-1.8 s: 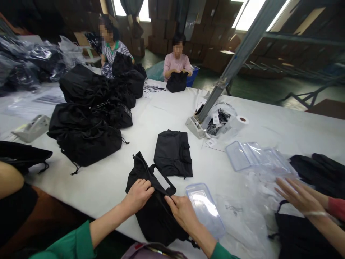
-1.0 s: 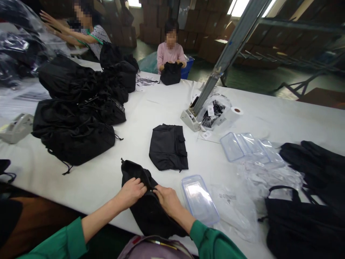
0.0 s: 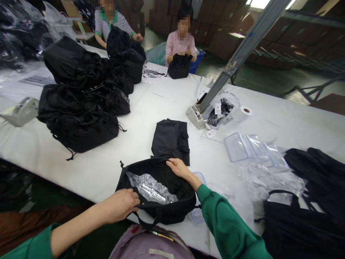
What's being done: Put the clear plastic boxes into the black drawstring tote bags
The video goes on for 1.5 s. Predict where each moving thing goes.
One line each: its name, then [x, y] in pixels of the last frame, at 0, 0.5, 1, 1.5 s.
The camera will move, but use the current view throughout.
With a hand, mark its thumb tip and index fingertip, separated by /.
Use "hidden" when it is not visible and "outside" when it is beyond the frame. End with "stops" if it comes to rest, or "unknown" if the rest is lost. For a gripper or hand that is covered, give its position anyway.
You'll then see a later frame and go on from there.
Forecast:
black drawstring tote bag: [156, 191] [155, 195] [151, 204] [153, 204]
left hand: [137, 206]/[134, 210] [142, 202]/[145, 197] [132, 228]/[141, 219] [141, 225]/[139, 225]
right hand: [166, 161]/[171, 167] [165, 171]/[166, 178] [164, 176]/[169, 184] [165, 176]/[168, 185]

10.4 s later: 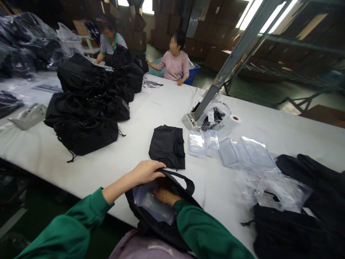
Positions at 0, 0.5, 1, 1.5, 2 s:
black drawstring tote bag: [162, 209] [165, 206] [166, 204] [170, 212] [169, 212]
clear plastic box: [154, 204] [156, 198] [157, 196] [161, 199] [163, 201]
left hand: [161, 173]/[163, 170] [136, 219]/[151, 204] [144, 206]/[146, 213] [156, 225]/[153, 255] [163, 218]/[160, 228]
right hand: [149, 197]/[151, 180] [151, 213]/[151, 186] [157, 206]/[156, 194] [178, 187]/[175, 188] [177, 192]/[173, 189]

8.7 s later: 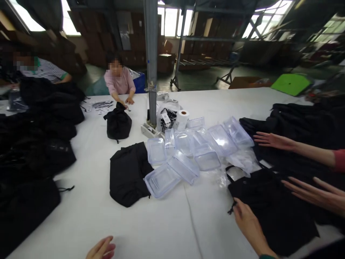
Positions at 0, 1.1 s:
black drawstring tote bag: [272, 210] [115, 220]
right hand: [234, 209]/[234, 200] [163, 193]/[150, 198]

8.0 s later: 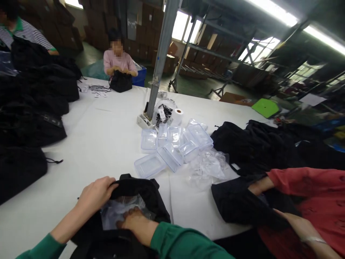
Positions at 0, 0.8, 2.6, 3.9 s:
black drawstring tote bag: [123, 219] [128, 210] [128, 229] [134, 201]
clear plastic box: [122, 214] [127, 207] hidden hidden
clear plastic box: [189, 146] [175, 153] [122, 224] [122, 198]
left hand: [115, 182]/[114, 186] [116, 181]/[115, 188] [135, 181]/[135, 180] [107, 219]/[112, 198]
right hand: [121, 229]/[118, 225] [176, 160]/[183, 145] [119, 228]/[123, 201] [141, 193]/[137, 203]

